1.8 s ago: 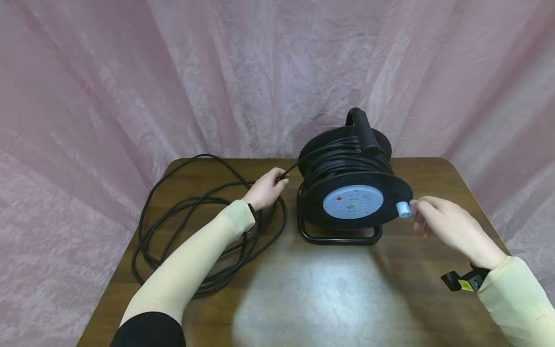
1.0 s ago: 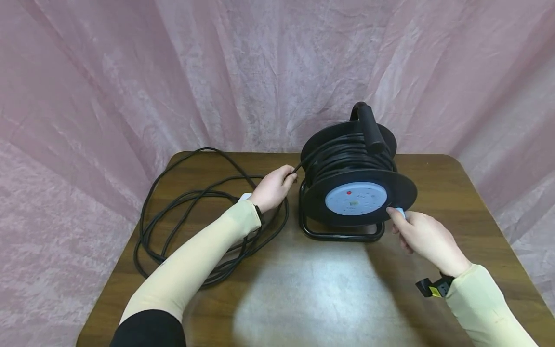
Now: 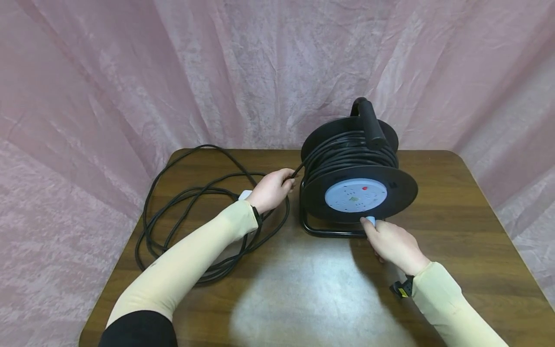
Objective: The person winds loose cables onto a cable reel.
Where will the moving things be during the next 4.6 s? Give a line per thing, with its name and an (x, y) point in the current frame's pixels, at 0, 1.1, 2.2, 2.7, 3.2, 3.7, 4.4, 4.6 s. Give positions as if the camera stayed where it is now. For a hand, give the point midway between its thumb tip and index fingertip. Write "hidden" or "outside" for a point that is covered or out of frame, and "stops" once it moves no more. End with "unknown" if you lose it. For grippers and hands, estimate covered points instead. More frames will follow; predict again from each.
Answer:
left hand: (293, 178) (272, 200) (268, 202) stops
right hand: (364, 234) (344, 233) (317, 227) (306, 220) (303, 208) (317, 195) (342, 188) (350, 187)

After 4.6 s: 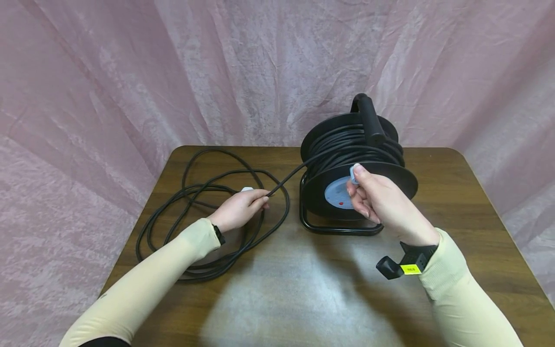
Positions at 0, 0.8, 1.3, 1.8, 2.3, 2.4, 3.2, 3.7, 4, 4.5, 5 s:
left hand: (267, 197) (268, 199) (268, 197) (268, 185) (273, 177) (274, 177) (272, 180) (273, 181) (274, 181) (275, 180) (277, 178)
right hand: (349, 184) (380, 186) (390, 189) (395, 192) (398, 197) (398, 198) (395, 206) (391, 211) (387, 213) (383, 217) (377, 222)

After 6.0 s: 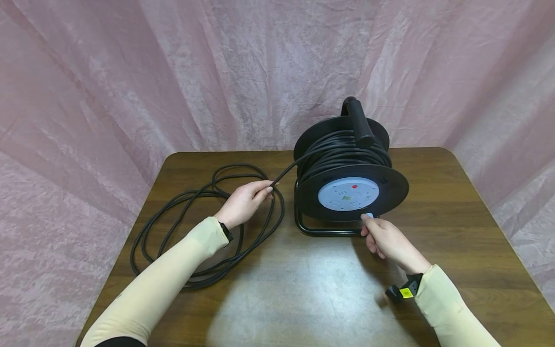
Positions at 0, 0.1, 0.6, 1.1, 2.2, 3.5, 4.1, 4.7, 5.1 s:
left hand: (271, 186) (272, 188) (275, 191) (274, 194) (276, 194) (272, 187) (264, 189) (262, 196) (268, 201)
right hand: (359, 226) (357, 226) (350, 228) (342, 227) (333, 228) (317, 228) (308, 225) (298, 219) (296, 218)

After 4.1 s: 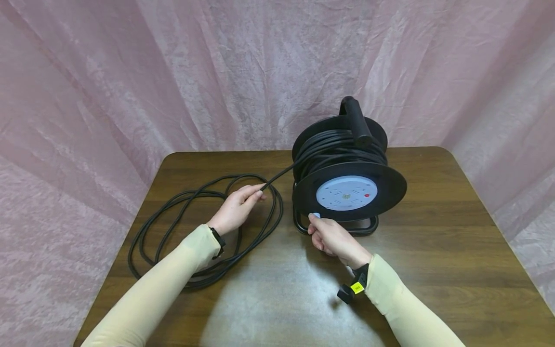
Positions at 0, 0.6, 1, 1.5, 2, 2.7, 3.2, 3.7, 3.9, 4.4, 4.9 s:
left hand: (263, 189) (260, 195) (267, 201) (268, 195) (269, 191) (269, 188) stops
right hand: (307, 225) (296, 219) (295, 217) (293, 211) (295, 204) (307, 194) (318, 189) (333, 187) (337, 187) (352, 185) (364, 186)

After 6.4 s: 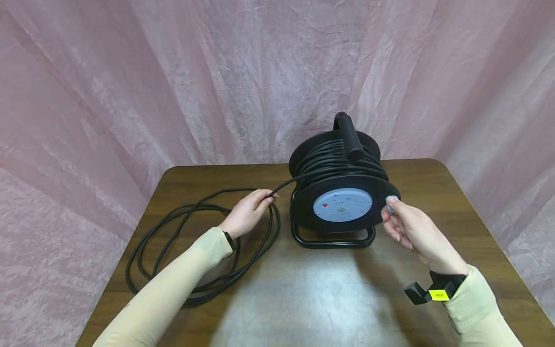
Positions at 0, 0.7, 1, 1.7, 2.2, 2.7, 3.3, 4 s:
left hand: (273, 198) (275, 213) (274, 216) (275, 214) (277, 214) (278, 215) (277, 215) (265, 238)
right hand: (383, 210) (381, 219) (377, 222) (369, 229) (359, 235) (349, 238) (336, 240) (330, 240)

